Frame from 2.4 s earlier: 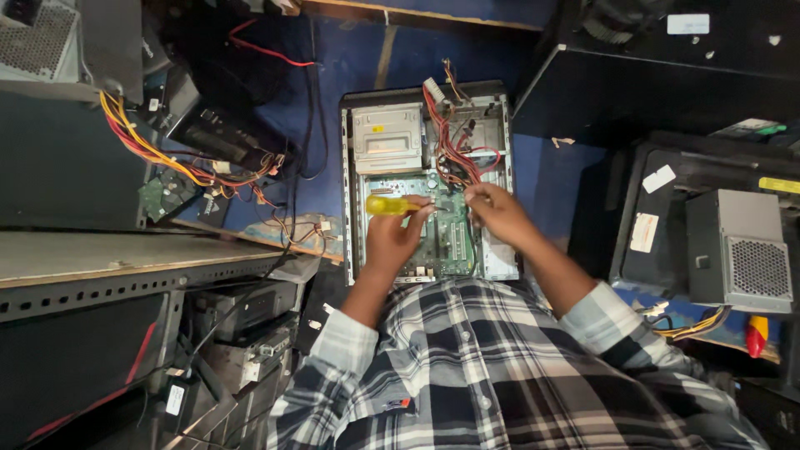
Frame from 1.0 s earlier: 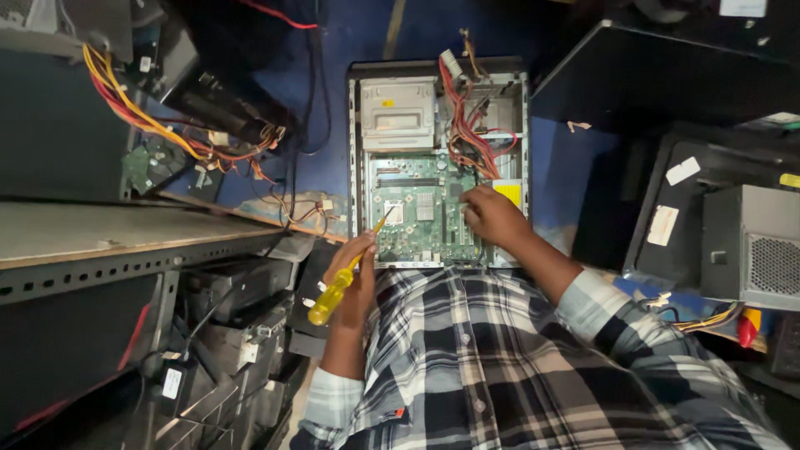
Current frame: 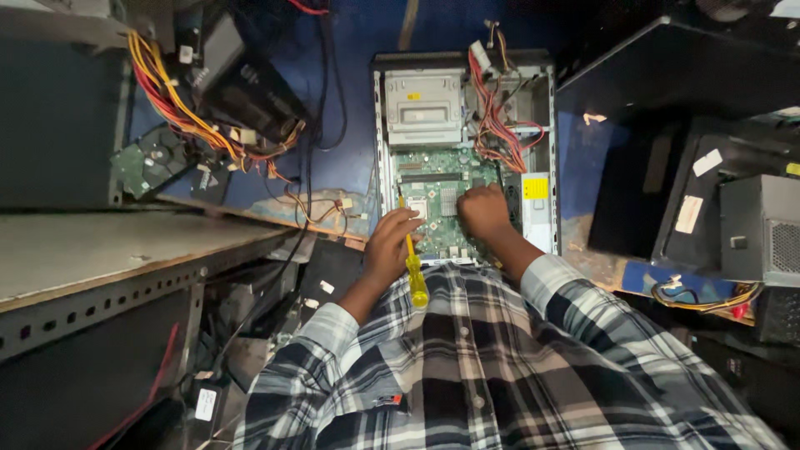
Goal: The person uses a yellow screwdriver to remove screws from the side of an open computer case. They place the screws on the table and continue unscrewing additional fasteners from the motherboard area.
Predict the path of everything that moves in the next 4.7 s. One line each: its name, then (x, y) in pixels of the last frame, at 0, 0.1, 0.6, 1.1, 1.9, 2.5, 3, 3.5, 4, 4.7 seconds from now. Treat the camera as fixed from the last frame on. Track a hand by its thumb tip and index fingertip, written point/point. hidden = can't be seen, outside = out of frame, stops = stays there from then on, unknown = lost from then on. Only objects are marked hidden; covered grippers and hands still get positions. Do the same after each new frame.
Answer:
yellow screwdriver: (411, 254) (411, 251) (411, 250) (382, 251) (379, 238) (489, 118) (497, 112) (498, 112) (498, 114) (487, 132)
small silver screw: (462, 204) (462, 205) (464, 210) (610, 127) outside stops
left hand: (415, 237)/(420, 221) (416, 237)/(420, 222) (418, 235)/(419, 221) (399, 226)/(404, 217) (406, 217)/(410, 209) (481, 142)/(485, 127) (486, 134)/(484, 126) (485, 136)/(486, 124) (488, 136)/(482, 131) (474, 151)/(483, 141)
right hand: (468, 218)/(468, 213) (469, 214)/(468, 208) (462, 214)/(465, 211) (605, 129)/(606, 132) (730, 95)/(726, 99) (493, 134)/(489, 97) (505, 124)/(502, 92) (504, 125)/(501, 92) (501, 126)/(499, 97) (494, 117)/(505, 141)

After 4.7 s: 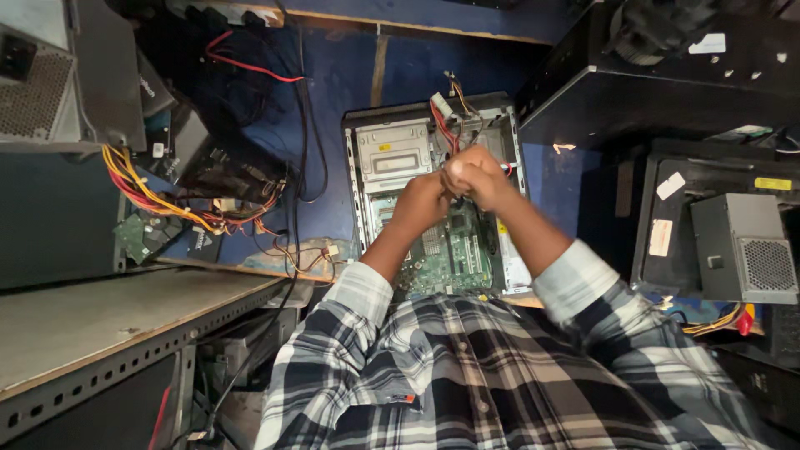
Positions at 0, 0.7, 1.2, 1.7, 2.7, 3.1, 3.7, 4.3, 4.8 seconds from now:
yellow screwdriver: (455, 177) (452, 171) (460, 167) (463, 157) (453, 168) (456, 173) (417, 193) (377, 253) (362, 281)
small silver screw: hidden hidden hidden hidden hidden hidden hidden (442, 229) (650, 109)
left hand: (447, 194)/(455, 184) (453, 193)/(455, 184) (455, 184)/(456, 175) (453, 181)/(452, 157) (455, 188)/(456, 172) (450, 185)/(453, 169) (439, 198)/(430, 191) (413, 249)/(404, 243) (398, 274)/(389, 268)
right hand: (456, 166)/(471, 186) (446, 158)/(466, 182) (452, 169)/(460, 145) (454, 166)/(477, 148) (449, 192)/(443, 157) (458, 185)/(451, 148) (482, 207)/(479, 194) (442, 217)/(431, 220) (646, 109)/(655, 112)

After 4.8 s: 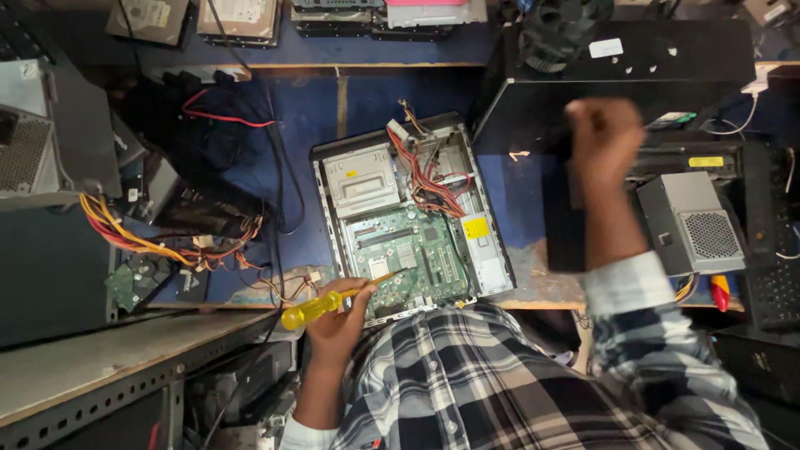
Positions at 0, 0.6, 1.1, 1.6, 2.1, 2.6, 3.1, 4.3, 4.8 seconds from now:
yellow screwdriver: (338, 299) (340, 320) (414, 270) (458, 206) (463, 201) (467, 199) (470, 203) (469, 220) (464, 199)
small silver screw: (571, 109) (602, 71) stops
left hand: (372, 289)/(362, 284) (373, 304)/(364, 301) (428, 275)/(426, 263) (457, 224)/(455, 208) (461, 219)/(458, 205) (462, 218)/(461, 204) (460, 224)/(459, 202) (463, 236)/(463, 210) (459, 219)/(458, 212)
right hand: (575, 110)/(583, 112) (606, 85)/(609, 77) (447, 293)/(426, 250) (464, 221)/(452, 196) (467, 215)/(456, 192) (469, 215)/(459, 190) (459, 211)/(462, 190) (447, 221)/(462, 236) (454, 208)/(460, 187)

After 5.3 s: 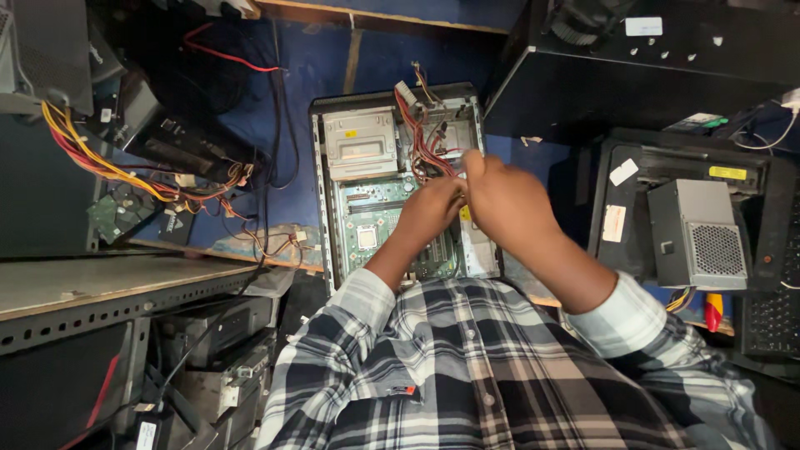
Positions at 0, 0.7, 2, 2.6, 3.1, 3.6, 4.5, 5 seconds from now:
yellow screwdriver: (465, 179) (459, 182) (452, 188) (385, 239) (382, 279) (368, 275) (352, 300) (384, 280)
small silver screw: hidden hidden hidden hidden (435, 232) (603, 68) hidden hidden
left hand: (463, 201)/(463, 194) (458, 201)/(459, 192) (451, 203)/(450, 193) (427, 229)/(422, 223) (429, 258)/(417, 251) (408, 256)/(398, 250) (381, 276)/(376, 275) (406, 273)/(403, 263)
right hand: (462, 187)/(472, 165) (473, 203)/(457, 183) (470, 200)/(464, 155) (454, 215)/(446, 224) (444, 222)/(436, 223) (608, 71)/(615, 71) (634, 57)/(635, 59) (490, 188)/(490, 179)

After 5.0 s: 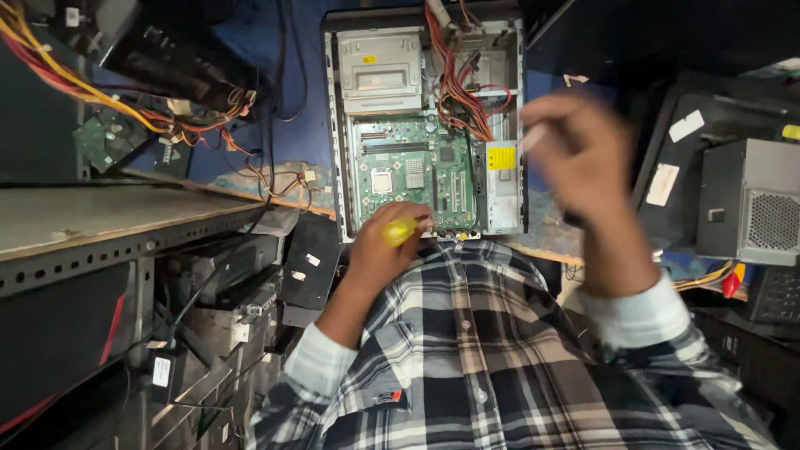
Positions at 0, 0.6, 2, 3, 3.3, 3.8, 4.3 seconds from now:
yellow screwdriver: (404, 230) (488, 207) (497, 247) (499, 248) (496, 237) (508, 237) (493, 245)
left hand: (428, 223)/(425, 213) (468, 227)/(471, 213) (474, 243)/(472, 234) (483, 239)/(483, 228) (474, 241)/(488, 233) (486, 238)/(485, 224) (484, 248)/(484, 237)
right hand: (534, 133)/(536, 122) (471, 219)/(464, 194) (489, 258)/(490, 244) (492, 248)/(495, 255) (524, 230)/(538, 249) (491, 233)/(515, 228) (491, 274)/(487, 247)

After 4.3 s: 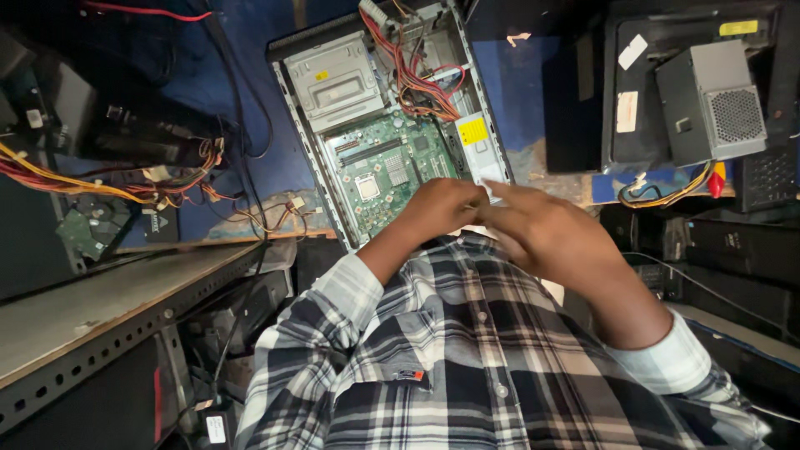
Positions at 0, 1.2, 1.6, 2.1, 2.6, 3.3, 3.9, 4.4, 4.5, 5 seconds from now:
yellow screwdriver: (490, 210) (485, 204) (485, 203) (483, 198) (416, 187) (356, 230) (319, 248) (333, 265) (332, 263) (331, 276)
small silver screw: hidden hidden hidden hidden hidden (465, 161) outside hidden hidden hidden
left hand: (482, 216)/(478, 206) (478, 216)/(486, 196) (475, 210)/(481, 196) (468, 207)/(471, 197) (435, 202)/(436, 188) (399, 221)/(396, 209) (351, 238)/(344, 230) (351, 244)/(346, 241) (351, 243)/(346, 241) (330, 257)/(328, 260)
right hand: (497, 235)/(486, 212) (483, 226)/(482, 195) (485, 217)/(479, 189) (517, 212)/(522, 171) (469, 198)/(452, 211) (472, 160)/(465, 155) outside (676, 6)/outside (596, 57)/(600, 46) (428, 190)/(431, 173)

